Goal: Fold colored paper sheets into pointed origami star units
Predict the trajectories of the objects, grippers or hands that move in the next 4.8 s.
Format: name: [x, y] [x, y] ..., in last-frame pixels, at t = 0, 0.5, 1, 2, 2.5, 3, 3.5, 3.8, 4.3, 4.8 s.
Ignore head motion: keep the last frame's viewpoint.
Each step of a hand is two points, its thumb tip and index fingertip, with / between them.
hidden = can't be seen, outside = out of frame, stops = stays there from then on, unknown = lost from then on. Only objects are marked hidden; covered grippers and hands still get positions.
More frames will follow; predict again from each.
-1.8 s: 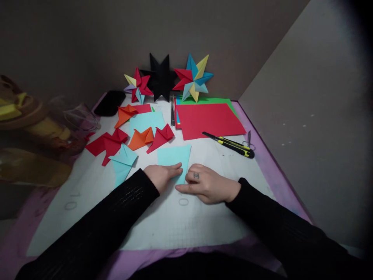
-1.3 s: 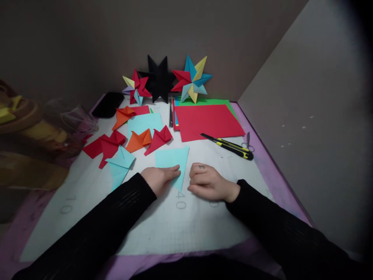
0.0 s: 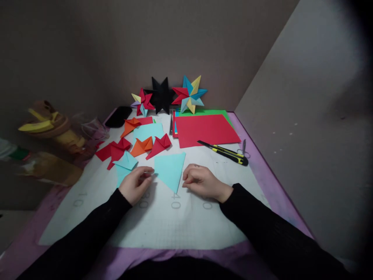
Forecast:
light blue folded origami paper: [171, 169] [172, 169] [174, 168] [167, 170] [165, 168] [165, 167] stops
left hand: [154, 177]/[153, 171] [157, 173]/[152, 166] [165, 174]/[166, 175] [164, 177]/[160, 178] [162, 173]/[157, 176] [160, 168]/[157, 171] [159, 167]/[157, 171] stops
right hand: [183, 184]/[192, 187] [182, 181]/[188, 187] [188, 180]/[180, 183] [184, 182]/[178, 181] [189, 184]/[180, 188] [182, 183]/[172, 182] [182, 184]/[173, 184] [186, 184]/[172, 184] [182, 186]/[164, 175] [183, 185]/[165, 177]

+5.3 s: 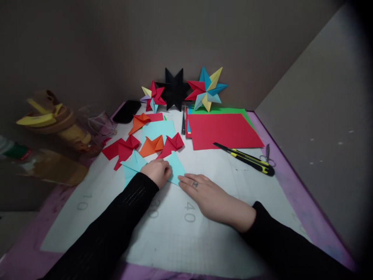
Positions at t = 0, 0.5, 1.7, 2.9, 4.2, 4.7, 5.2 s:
light blue folded origami paper: [175, 167] [176, 164] [178, 168] [175, 165] [182, 187] [184, 194] [191, 197]
left hand: [170, 169]/[167, 174] [173, 173]/[178, 172] [178, 182]/[177, 176] [186, 184]/[190, 172] [176, 197]/[188, 187] [175, 181]/[179, 174] [174, 186]/[177, 180]
right hand: [197, 194]/[177, 185] [194, 193]/[176, 182] [204, 192]/[187, 189] [206, 189]/[192, 189] [203, 170]/[196, 166] [191, 196]/[191, 186] [199, 184]/[188, 168]

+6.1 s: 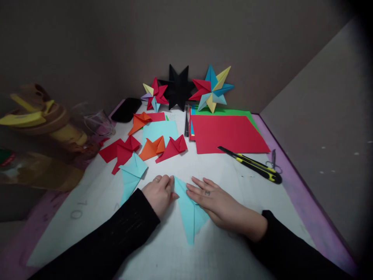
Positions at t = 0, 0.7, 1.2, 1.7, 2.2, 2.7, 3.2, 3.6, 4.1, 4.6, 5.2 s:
left hand: [174, 192]/[172, 177] [176, 190]/[173, 187] [173, 188]/[171, 191] [177, 191]/[175, 187] [176, 191]/[174, 185] [175, 191]/[178, 176] [176, 192]/[176, 176] [176, 192]/[176, 176] [176, 191]/[172, 174] [175, 191]/[174, 190] [185, 209]/[184, 193]
right hand: [206, 203]/[185, 194] [201, 200]/[191, 178] [201, 200]/[191, 177] [202, 200]/[186, 185] [206, 202]/[183, 192] [205, 202]/[183, 194] [206, 203]/[183, 194] [206, 203]/[183, 195] [205, 203]/[183, 195] [205, 203]/[184, 196] [203, 209]/[188, 201]

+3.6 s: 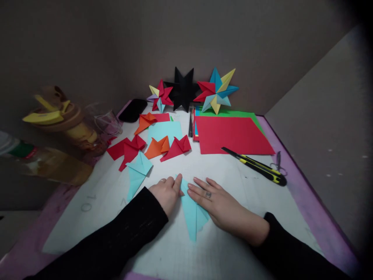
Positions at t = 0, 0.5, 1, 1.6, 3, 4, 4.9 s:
left hand: [179, 190]/[179, 175] [180, 190]/[176, 173] [179, 189]/[178, 189] [189, 207]/[188, 192] [189, 204]/[191, 200] [191, 203]/[193, 199] [192, 203]/[193, 201]
right hand: [209, 202]/[187, 194] [209, 202]/[186, 194] [208, 202]/[187, 194] [206, 207]/[191, 199] [207, 204]/[194, 193] [195, 189]/[181, 180] [192, 186]/[178, 177]

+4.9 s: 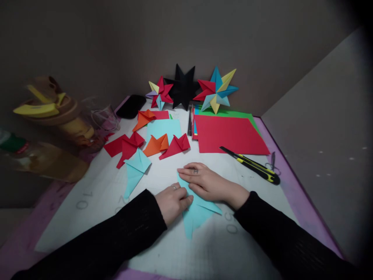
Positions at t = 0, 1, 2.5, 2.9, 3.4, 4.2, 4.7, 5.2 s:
left hand: [191, 200]/[191, 198] [191, 200]/[190, 199] [182, 191]/[176, 191] [181, 193]/[176, 192] [181, 192]/[176, 188] [179, 195]/[180, 174] [181, 194]/[183, 175] [182, 193]/[183, 175]
right hand: [191, 184]/[177, 175] [186, 181]/[174, 173] [191, 187]/[179, 180] [192, 189]/[178, 180] [190, 193]/[178, 184] [193, 192]/[184, 190] [201, 198]/[198, 194] [222, 220]/[215, 207]

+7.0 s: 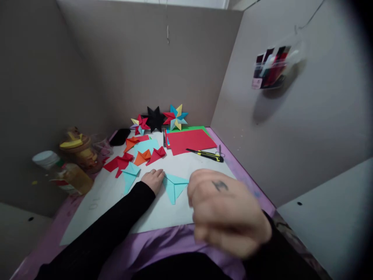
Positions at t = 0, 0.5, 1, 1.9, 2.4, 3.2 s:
light blue folded origami paper: [174, 186] [172, 179] [171, 151] [181, 143] [177, 145] [163, 149]
left hand: [160, 178]/[164, 174] [164, 178]/[161, 173] [168, 162]/[167, 164] [172, 167]/[172, 170] [170, 165]/[170, 169] [161, 159]/[159, 165]
right hand: [194, 224]/[195, 226] [181, 155]/[183, 159] [167, 158]/[168, 161] [176, 153]/[178, 159] [168, 160]/[170, 163] [163, 169]/[169, 172]

